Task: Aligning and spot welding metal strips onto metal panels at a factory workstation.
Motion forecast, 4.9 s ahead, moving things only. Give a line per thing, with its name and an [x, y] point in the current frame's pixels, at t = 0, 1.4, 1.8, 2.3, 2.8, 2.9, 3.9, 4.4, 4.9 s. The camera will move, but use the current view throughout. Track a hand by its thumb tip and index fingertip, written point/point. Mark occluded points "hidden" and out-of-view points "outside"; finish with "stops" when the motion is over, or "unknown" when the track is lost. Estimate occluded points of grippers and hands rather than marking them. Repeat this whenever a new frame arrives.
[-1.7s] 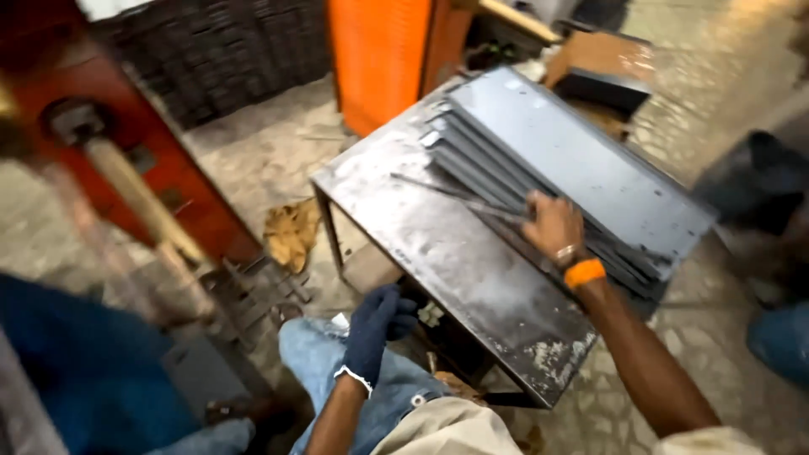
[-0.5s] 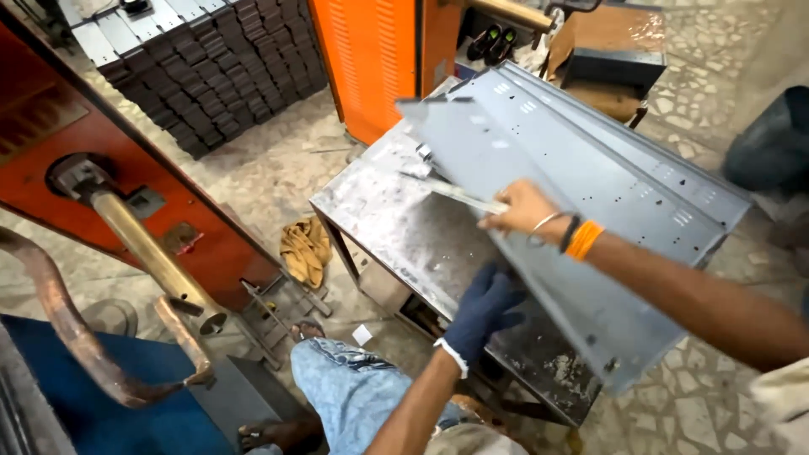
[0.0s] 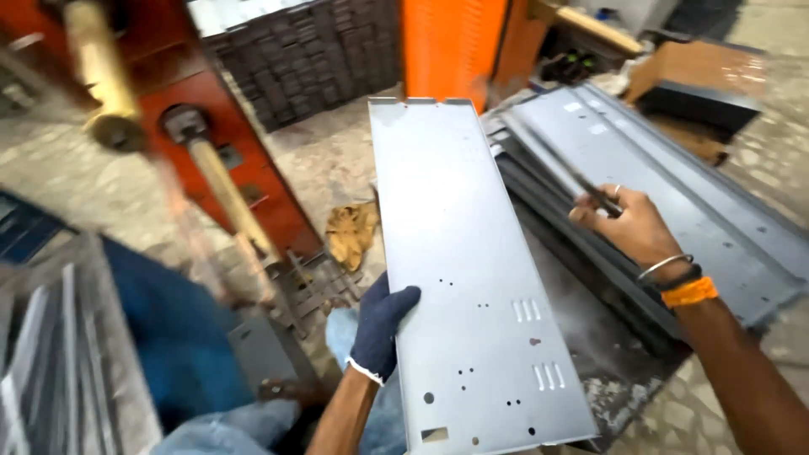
grey perforated metal panel: [461, 272] [224, 323] [221, 318] [266, 265] [301, 266] [298, 268] [292, 265] [289, 263] [262, 298]
long steel spacer bar: [569, 171] [246, 242] [247, 218] [272, 191] [299, 188] [297, 190] [273, 191] [261, 191] [249, 208]
thin grey metal strip: hidden hidden hidden hidden hidden hidden outside [18, 432] outside
left hand: [415, 293]/[419, 265] [138, 374]/[81, 300] outside outside [99, 454]/outside [102, 453]/outside outside outside outside
right hand: [565, 216]/[575, 207] [268, 239]/[273, 219] [274, 201]/[288, 195] [320, 198]/[332, 197] [348, 190]/[358, 189] [345, 191]/[354, 191] unknown

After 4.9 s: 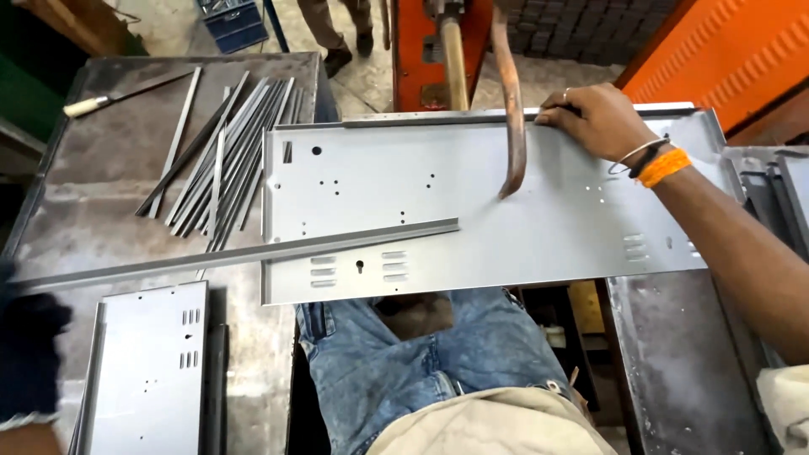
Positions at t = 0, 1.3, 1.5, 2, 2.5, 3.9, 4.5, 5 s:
grey perforated metal panel: [487, 205] [488, 216] [489, 215] [484, 219] [481, 222] [499, 223] [497, 214] [500, 208]
long steel spacer bar: [518, 116] [514, 121] [515, 120] [517, 129] [520, 134] [530, 137] [524, 131] [528, 125]
thin grey metal strip: [234, 257] [205, 178] [196, 153] [382, 157] [393, 151] [487, 144] [489, 133] [497, 131]
left hand: [12, 283]/[20, 284] [308, 143]/[310, 139] [342, 159]/[344, 156] [490, 157]/[486, 143] [475, 141]/[479, 118] [389, 133]/[374, 117] [333, 125]/[333, 114] [350, 135]/[327, 141]
right hand: [547, 114]/[548, 109] [540, 120]/[542, 116] [537, 120]/[539, 113] [544, 127]/[537, 121] [555, 145]/[542, 123] [574, 134]/[570, 133] [567, 141]/[560, 128] [564, 130]/[558, 116]

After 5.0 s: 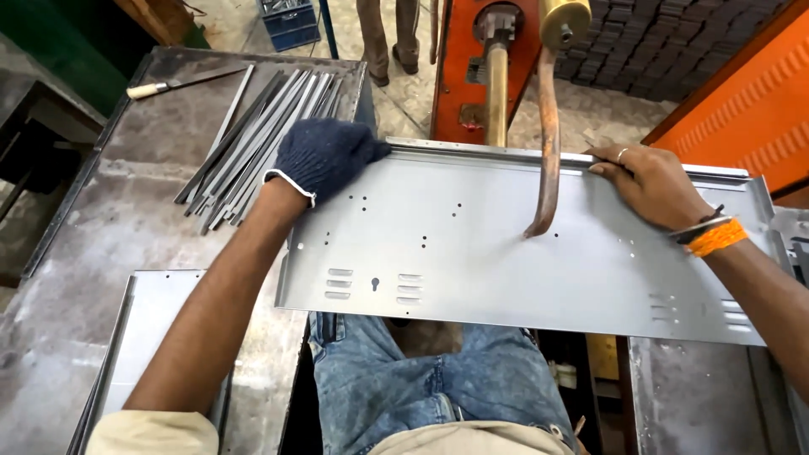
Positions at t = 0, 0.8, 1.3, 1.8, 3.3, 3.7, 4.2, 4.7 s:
grey perforated metal panel: [525, 238] [529, 233] [532, 234] [533, 234] [527, 309] [526, 317] [568, 318] [604, 334]
long steel spacer bar: [562, 158] [539, 150] [539, 150] [536, 151] [552, 213] [553, 222] [595, 223] [622, 239]
thin grey metal strip: [531, 161] [520, 153] [528, 155] [531, 158] [546, 221] [547, 228] [591, 230] [620, 244]
left hand: [384, 148]/[361, 151] [351, 124]/[367, 117] [359, 142]/[377, 120] [356, 140]/[375, 121] [364, 213]/[367, 200] [364, 217]/[368, 205] [414, 210]/[411, 203] [441, 229]/[441, 222]
right hand: [600, 168]/[595, 153] [580, 156]/[575, 145] [578, 153]/[574, 141] [575, 158]/[567, 142] [579, 225]/[595, 222] [579, 235]/[600, 232] [623, 233]/[637, 227] [640, 256]/[658, 243]

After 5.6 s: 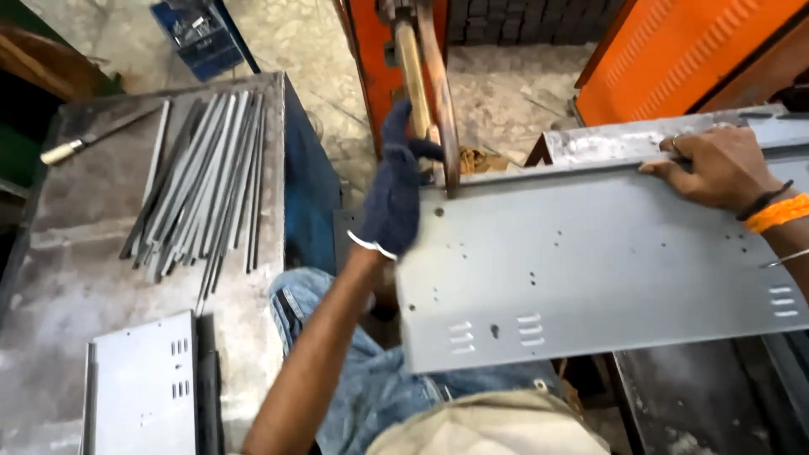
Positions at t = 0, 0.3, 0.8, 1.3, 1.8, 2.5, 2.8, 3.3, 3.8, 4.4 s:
grey perforated metal panel: [619, 259] [534, 254] [422, 258] [399, 268] [391, 289] [296, 295] [290, 305] [347, 318] [388, 335] [390, 341]
long steel spacer bar: [619, 167] [540, 161] [437, 164] [437, 168] [422, 190] [340, 190] [336, 195] [377, 222] [407, 250] [412, 261]
thin grey metal strip: [613, 172] [528, 169] [423, 173] [416, 179] [404, 195] [326, 196] [317, 202] [366, 233] [408, 263] [404, 274]
left hand: [398, 141]/[399, 94] [375, 179]/[365, 151] [248, 215]/[232, 199] [422, 181]/[415, 164] [420, 199]/[418, 185] [332, 200]/[316, 198] [330, 209]/[314, 207] [365, 237]/[356, 231] [404, 278]/[377, 259] [407, 281]/[376, 269]
right hand: [645, 169]/[674, 153] [551, 171]/[585, 165] [543, 149]/[549, 136] [515, 156]/[530, 150] [507, 182]/[515, 172] [500, 169]/[470, 154] [512, 177]/[481, 161] [513, 203]/[498, 186] [505, 257]/[507, 228] [487, 275]/[496, 232]

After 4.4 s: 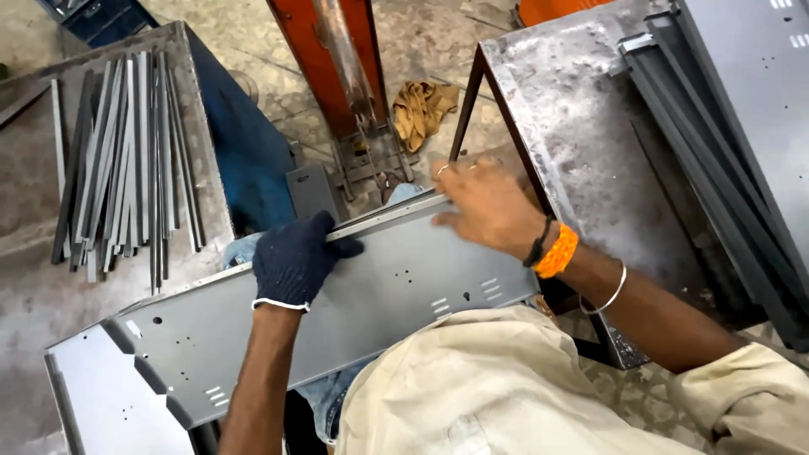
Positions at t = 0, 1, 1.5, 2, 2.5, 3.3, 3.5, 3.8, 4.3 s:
grey perforated metal panel: [341, 303] [260, 327] [197, 370] outside [60, 414] stops
grey perforated metal panel: [765, 114] hidden hidden hidden hidden outside [773, 126] [691, 147] [442, 143]
long steel spacer bar: [360, 221] [434, 203] [341, 240] [340, 262] [379, 248] [715, 96] [690, 100] [766, 51] [552, 29]
thin grey metal strip: [335, 233] [181, 305] [37, 386] outside outside stops
left hand: [361, 243]/[328, 238] [247, 266]/[247, 257] [141, 343]/[147, 334] outside [319, 233]/[340, 231] [567, 234]/[570, 231] [674, 215]/[667, 204] [595, 201]/[596, 170] [402, 249]/[385, 208]
right hand: [438, 221]/[439, 175] [540, 226]/[541, 227] [437, 237]/[440, 236] [424, 255]/[430, 253] [451, 266]/[461, 260] [726, 163]/[741, 162] [667, 160]/[677, 162] [761, 148]/[759, 156] [520, 147]/[514, 156]

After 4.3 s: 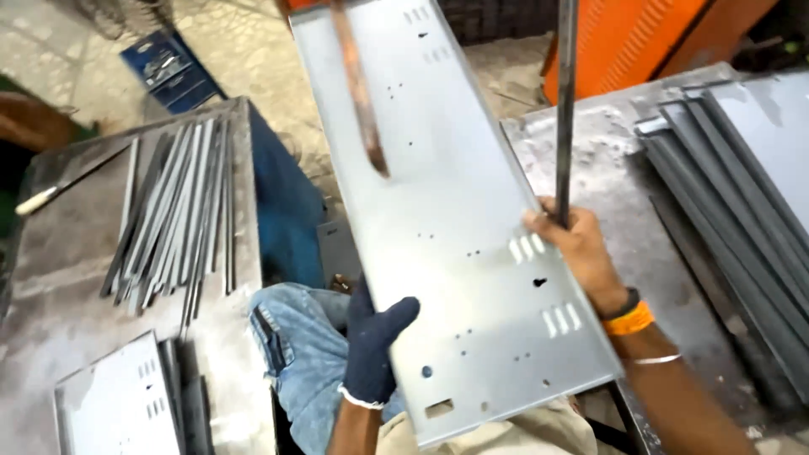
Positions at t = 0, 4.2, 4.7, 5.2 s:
grey perforated metal panel: [449, 215] hidden [396, 170] [409, 185]
long steel spacer bar: [565, 114] hidden [384, 96] [420, 101]
thin grey metal strip: hidden [107, 219] [99, 177] [155, 169]
left hand: [415, 303]/[404, 263] [185, 304]/[196, 284] [114, 328]/[85, 316] [62, 325]/[48, 323]

